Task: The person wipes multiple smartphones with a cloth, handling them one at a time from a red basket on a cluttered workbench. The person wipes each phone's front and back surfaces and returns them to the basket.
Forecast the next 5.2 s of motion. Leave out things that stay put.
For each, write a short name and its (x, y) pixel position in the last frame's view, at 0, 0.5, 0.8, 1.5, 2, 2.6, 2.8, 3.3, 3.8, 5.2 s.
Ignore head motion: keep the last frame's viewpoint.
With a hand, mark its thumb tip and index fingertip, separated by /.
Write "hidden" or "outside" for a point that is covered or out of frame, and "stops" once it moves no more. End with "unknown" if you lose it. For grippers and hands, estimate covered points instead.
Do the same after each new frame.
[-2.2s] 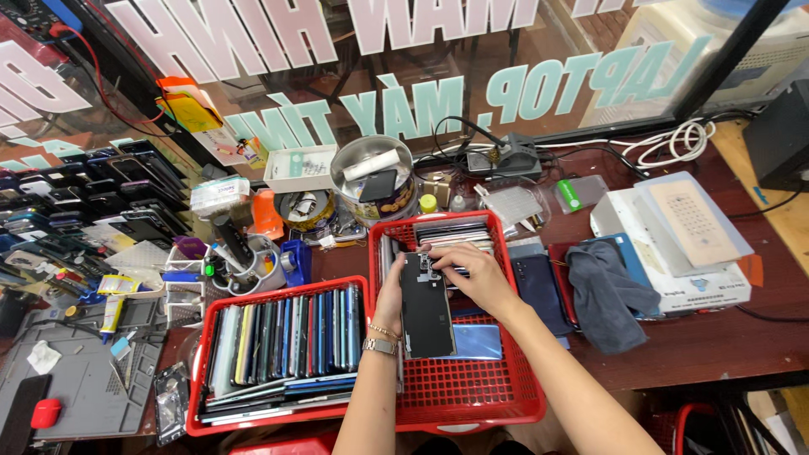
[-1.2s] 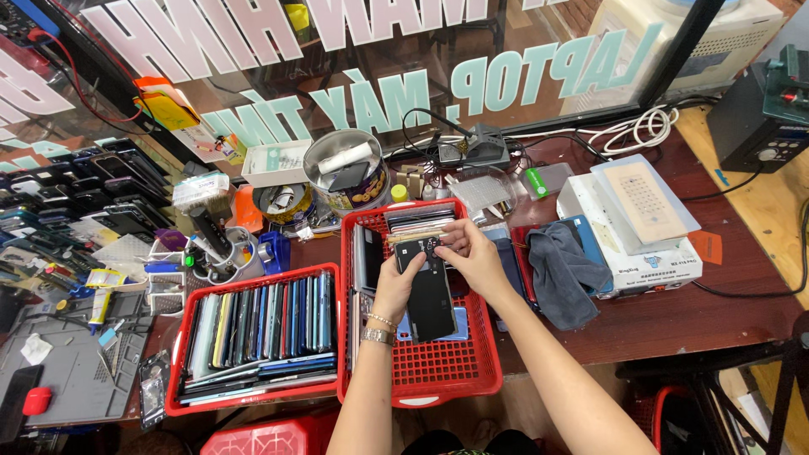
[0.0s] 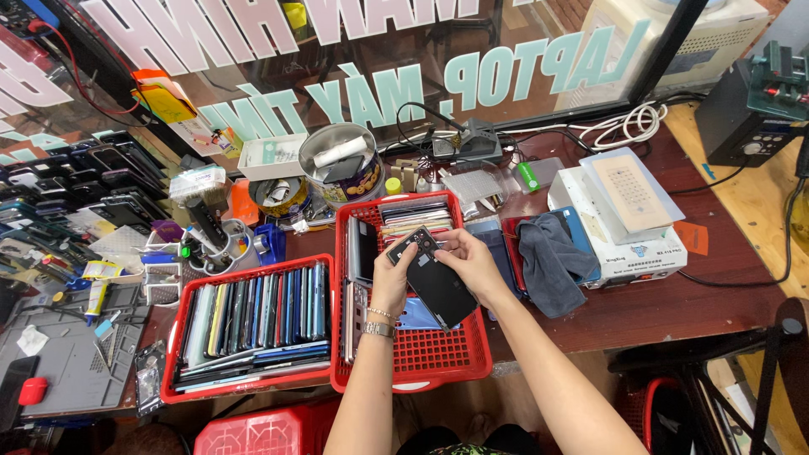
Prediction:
burgundy phone back cover with black inside: (432, 278) (434, 281) (429, 238) (449, 285) (445, 293) (406, 264) (404, 276) (410, 273) (410, 273) hidden
light blue phone back cover: (418, 315) (418, 315) (418, 315) (418, 315) (418, 315) (418, 315) (418, 315) (418, 315) (414, 317) (420, 278)
gray cleaning cloth: (552, 262) (552, 262) (552, 262) (552, 262) (552, 262) (552, 262) (552, 262) (552, 262) (552, 262) (607, 258)
left hand: (414, 245)/(418, 233) (422, 249)/(422, 236) (422, 243)/(427, 237) (416, 253)/(421, 253) (414, 261)/(416, 261) (376, 272)/(367, 254) (385, 290)/(385, 276) (391, 311)/(384, 305) (400, 322)/(398, 318) (519, 254)/(493, 248)
right hand: (436, 254)/(435, 239) (437, 251)/(437, 247) (423, 258)/(428, 250) (440, 245)/(436, 237) (436, 255)/(432, 242) (429, 260)/(425, 253) (427, 267)/(417, 263) (418, 289)/(421, 280) (431, 320)/(428, 299) (636, 253)/(642, 230)

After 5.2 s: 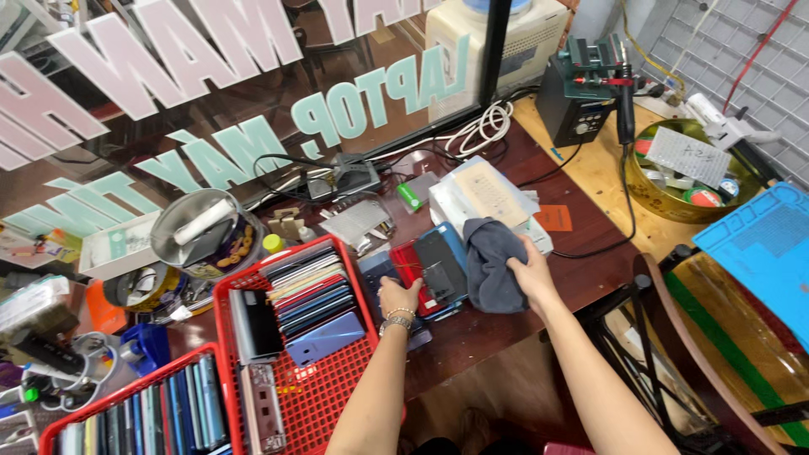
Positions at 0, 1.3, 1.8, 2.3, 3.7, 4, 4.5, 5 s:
gray cleaning cloth: (494, 264) (493, 320) (504, 312) stops
small dark flat phone part: (437, 281) (437, 281) (440, 294) (395, 293) (266, 442) hidden hidden hidden
left hand: (418, 282)/(394, 283) (417, 278)/(416, 267) (427, 285)/(432, 275) (380, 291)/(378, 280) (216, 375)/(220, 367) (223, 386)/(227, 377) (287, 357)/(290, 349) (428, 285)/(427, 277)
right hand: (508, 260)/(509, 237) (486, 290)/(497, 287) (474, 280)/(478, 275) (410, 293)/(404, 288) (296, 416)/(291, 413) (290, 444)/(283, 441) (305, 425)/(305, 422) (466, 265)/(467, 259)

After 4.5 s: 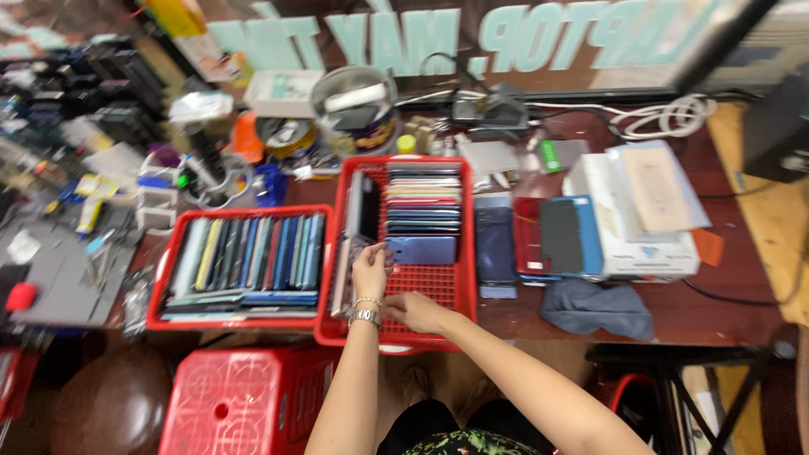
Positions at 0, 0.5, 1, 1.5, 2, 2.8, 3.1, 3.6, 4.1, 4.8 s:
gray cleaning cloth: (595, 310) (595, 310) (595, 310) (590, 318) (578, 249) (564, 243) (564, 243) (564, 243) (564, 243) (634, 278)
blue phone back cover with black inside: (560, 235) (560, 240) (536, 230) (531, 228) (547, 235) (437, 250) (412, 255) (415, 255) (412, 247) (412, 247)
left hand: (381, 251)/(385, 246) (534, 252)/(533, 245) (540, 243)/(535, 236) (527, 244)/(541, 228) (548, 259)/(563, 240) (419, 255)/(426, 243) (392, 261)/(367, 241) (398, 257)/(385, 248) (434, 217)/(420, 195) (588, 249)/(555, 223)
right hand: (384, 312)/(382, 311) (588, 250)/(590, 245) (562, 267)/(560, 256) (610, 316)/(619, 304) (590, 218)/(611, 205) (464, 256)/(457, 238) (438, 255)/(436, 246) (443, 246)/(437, 231) (527, 225)/(553, 184) (654, 276)/(672, 253)

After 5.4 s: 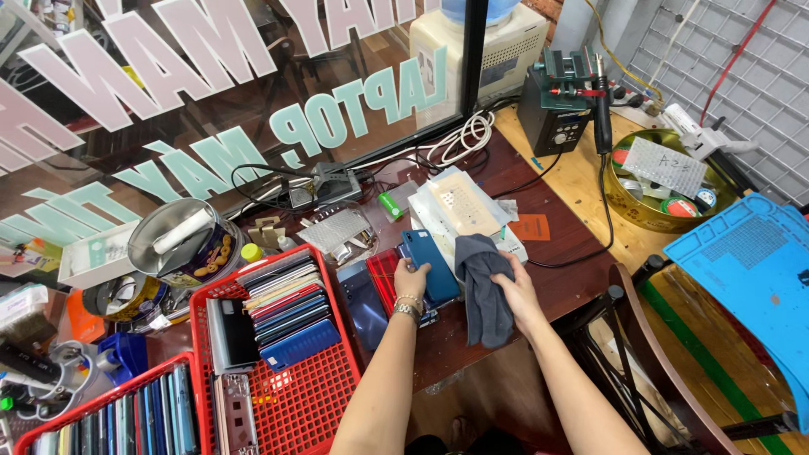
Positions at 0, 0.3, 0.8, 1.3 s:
gray cleaning cloth: (483, 287) (425, 275) (417, 262) (384, 319)
teal phone back cover: (431, 265) (405, 246) (383, 285) (326, 299)
left hand: (431, 266)/(418, 261) (411, 270)/(410, 249) (373, 291)/(375, 269) (315, 294)/(315, 283)
right hand: (492, 276)/(493, 253) (420, 280)/(427, 250) (400, 248)/(420, 227) (367, 314)/(390, 279)

